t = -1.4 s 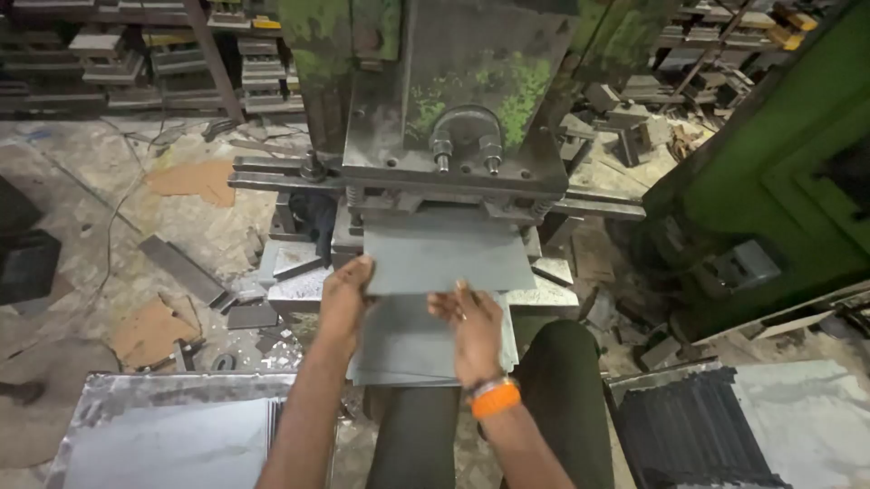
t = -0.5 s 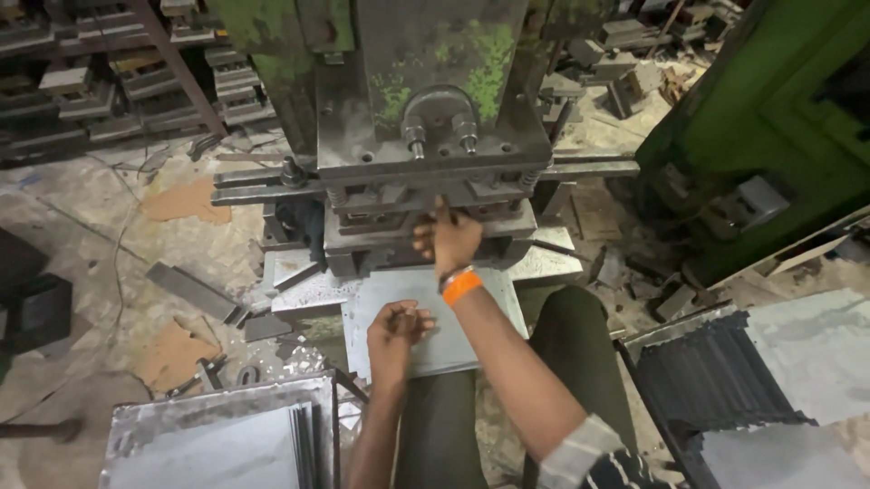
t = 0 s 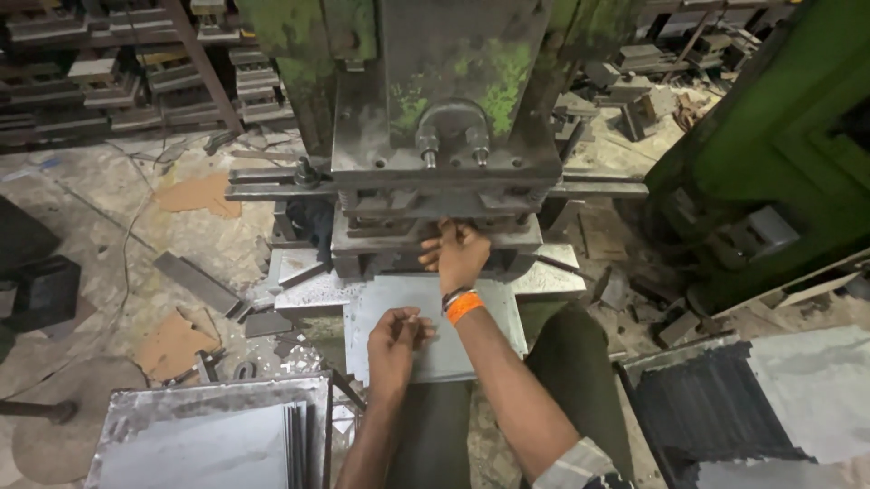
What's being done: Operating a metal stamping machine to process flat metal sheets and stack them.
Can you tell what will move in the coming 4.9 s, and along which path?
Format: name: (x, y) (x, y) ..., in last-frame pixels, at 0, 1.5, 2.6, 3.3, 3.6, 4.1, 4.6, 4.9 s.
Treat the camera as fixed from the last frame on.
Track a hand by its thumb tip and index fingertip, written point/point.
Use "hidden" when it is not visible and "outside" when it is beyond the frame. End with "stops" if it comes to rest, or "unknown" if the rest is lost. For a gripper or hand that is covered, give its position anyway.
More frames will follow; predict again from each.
grey metal sheet: (440, 208) (410, 316) stops
grey metal sheet: (197, 454) (197, 454) (250, 442) (223, 439) (286, 376) (443, 256) (438, 233) (435, 219)
left hand: (413, 317)/(421, 313) (151, 361)/(148, 353) outside (77, 483)/outside (159, 420)/(161, 418) (344, 270)/(360, 258) (368, 302)/(386, 294) (393, 301)/(405, 299)
right hand: (445, 223)/(438, 232) (432, 351)/(436, 387) (298, 467)/(303, 463) (294, 470)/(299, 469) (341, 427)/(330, 403) (444, 296)/(448, 303) (420, 199)/(412, 207) (434, 193)/(427, 210)

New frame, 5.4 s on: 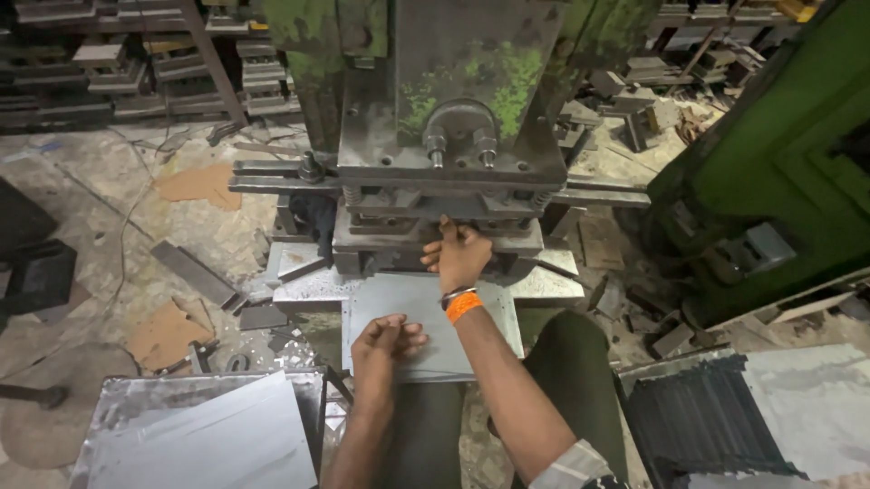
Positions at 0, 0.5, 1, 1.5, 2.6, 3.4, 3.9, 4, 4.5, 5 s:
grey metal sheet: (446, 206) (436, 209) (437, 240) (437, 273) (425, 338) stops
grey metal sheet: (217, 437) (217, 437) (217, 437) (217, 437) (238, 451) (437, 278) (441, 246) (441, 240) (445, 212) (443, 213)
left hand: (393, 322)/(404, 319) (403, 321)/(413, 319) (407, 322)/(417, 316) (298, 325)/(306, 317) (175, 470)/(148, 460) (344, 287)/(351, 268) (381, 325)/(394, 321) (390, 326)/(403, 321) (388, 329)/(399, 324) (382, 327)/(393, 321)
right hand: (446, 219)/(439, 236) (441, 221)/(433, 236) (446, 226)/(440, 235) (445, 314)/(440, 333) (299, 462)/(309, 423) (454, 327)/(462, 328) (436, 229)/(428, 226) (443, 223)/(431, 224) (446, 222)/(439, 234) (448, 224)/(441, 237)

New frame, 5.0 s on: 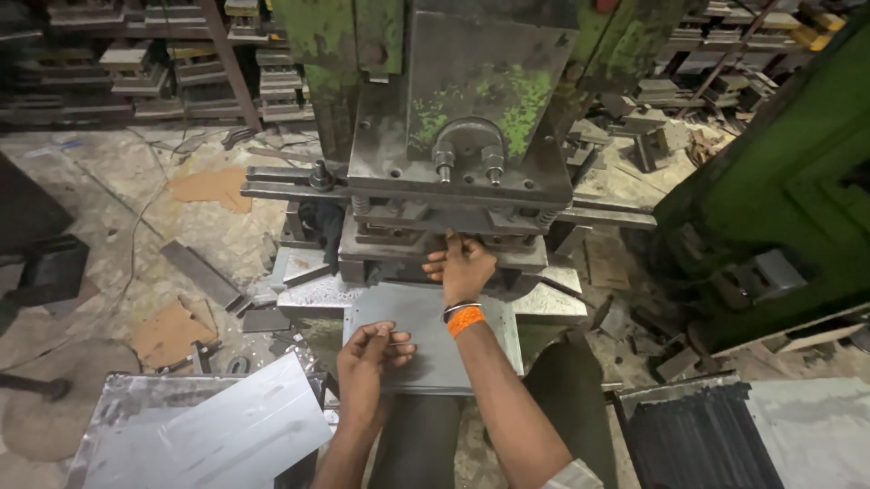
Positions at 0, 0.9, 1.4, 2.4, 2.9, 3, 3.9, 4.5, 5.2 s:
grey metal sheet: (449, 221) (442, 238) (421, 337) stops
grey metal sheet: (242, 427) (242, 427) (242, 427) (434, 273) hidden hidden hidden hidden (390, 287)
left hand: (383, 331)/(394, 326) (385, 314)/(393, 314) (224, 362)/(210, 348) (373, 300)/(376, 286) (395, 294)/(403, 291) (401, 297)/(406, 294) (407, 303)/(416, 295) (413, 318)/(422, 306) (238, 323)/(244, 317)
right hand: (452, 233)/(445, 245) (456, 245)/(453, 250) (362, 405)/(363, 426) (446, 323)/(441, 327) (447, 221)/(435, 227) (442, 229)/(435, 224) (450, 230)/(441, 232) (445, 225)/(438, 233) (435, 315)/(431, 336)

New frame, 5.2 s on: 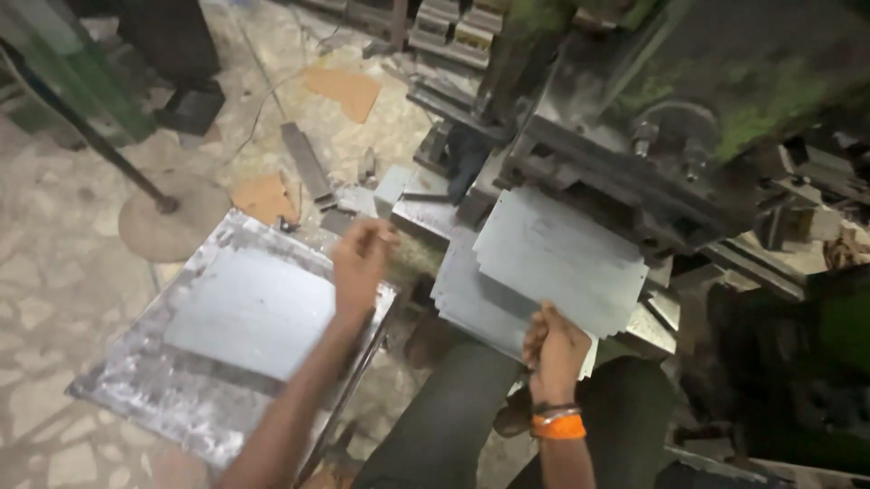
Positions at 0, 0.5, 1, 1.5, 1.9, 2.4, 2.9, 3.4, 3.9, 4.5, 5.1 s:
grey metal sheet: (560, 261) (547, 312) stops
grey metal sheet: (252, 312) (310, 330) (299, 328) (406, 278) (523, 278) (504, 311) (525, 312) (554, 269) (567, 244) (582, 215) (580, 213)
left hand: (386, 231)/(392, 228) (350, 330)/(305, 302) (260, 296)/(223, 270) (345, 285)/(335, 270) (454, 286)/(456, 273) (463, 311)/(467, 313) (441, 275)/(456, 273) (492, 251)/(490, 239) (502, 298)/(512, 299) (514, 311)/(523, 310) (517, 317)/(528, 317)
right hand: (551, 303)/(539, 320) (357, 402)/(353, 382) (369, 364)/(372, 364) (487, 350)/(478, 354) (552, 342)/(552, 329) (543, 380)/(547, 337) (556, 379)/(558, 383) (568, 322)/(573, 344) (580, 224)/(577, 222) (601, 230)/(588, 232) (595, 226)/(579, 234)

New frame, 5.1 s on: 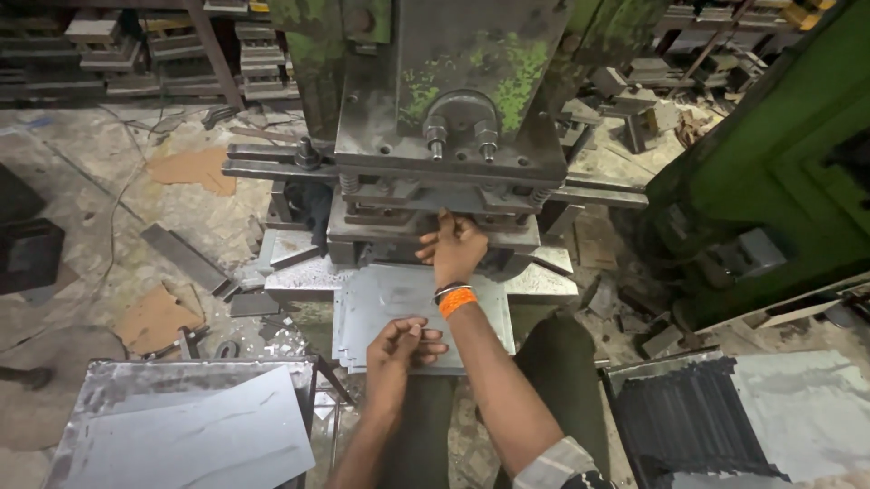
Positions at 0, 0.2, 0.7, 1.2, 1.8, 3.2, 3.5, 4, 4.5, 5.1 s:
grey metal sheet: (440, 200) (439, 199) (433, 253) (426, 312) (429, 308) (429, 308) (429, 308) (429, 308) (429, 308) hidden
grey metal sheet: (204, 435) (204, 435) (204, 435) (204, 435) (246, 410) hidden (441, 188) (440, 192) (430, 239) (418, 295)
left hand: (413, 329)/(425, 323) (415, 329)/(426, 322) (402, 329)/(411, 323) (187, 361)/(184, 347) (198, 415)/(135, 410) (411, 312)/(421, 307) (412, 323)/(420, 315) (411, 320)/(418, 309) (414, 321)/(420, 309) (209, 332)/(202, 318)
right hand: (446, 212)/(438, 225) (447, 212)/(438, 224) (460, 213)/(462, 218) (410, 373)/(419, 411) (343, 411)/(331, 392) (451, 209)/(441, 207) (451, 210)/(440, 214) (441, 207)/(432, 218) (442, 207)/(434, 218) (443, 332)/(429, 365)

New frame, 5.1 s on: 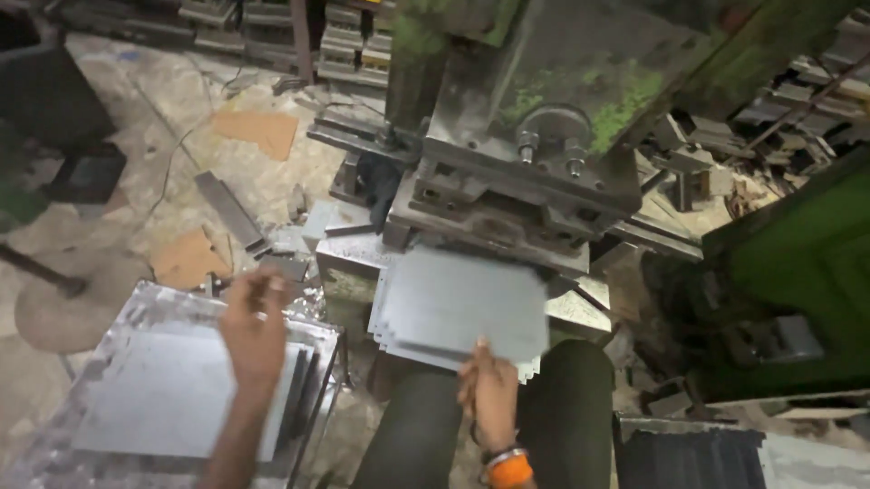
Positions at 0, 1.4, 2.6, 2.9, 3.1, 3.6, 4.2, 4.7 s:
grey metal sheet: (177, 394) (472, 259) (518, 220) (529, 211) (531, 211) (527, 210) (485, 270) (447, 323)
left hand: (279, 286)/(277, 272) (400, 277)/(402, 274) (480, 327)/(487, 316) (479, 329)/(490, 320) (482, 328)/(492, 321) (479, 329)/(489, 322) (474, 311)/(482, 311) (251, 272)/(253, 265)
right hand: (484, 343)/(464, 372) (485, 315)/(480, 308) (516, 216)/(506, 223) (517, 224)/(503, 232) (515, 226)/(501, 233) (517, 228)/(502, 235) (511, 234)/(504, 233) (458, 365)/(445, 389)

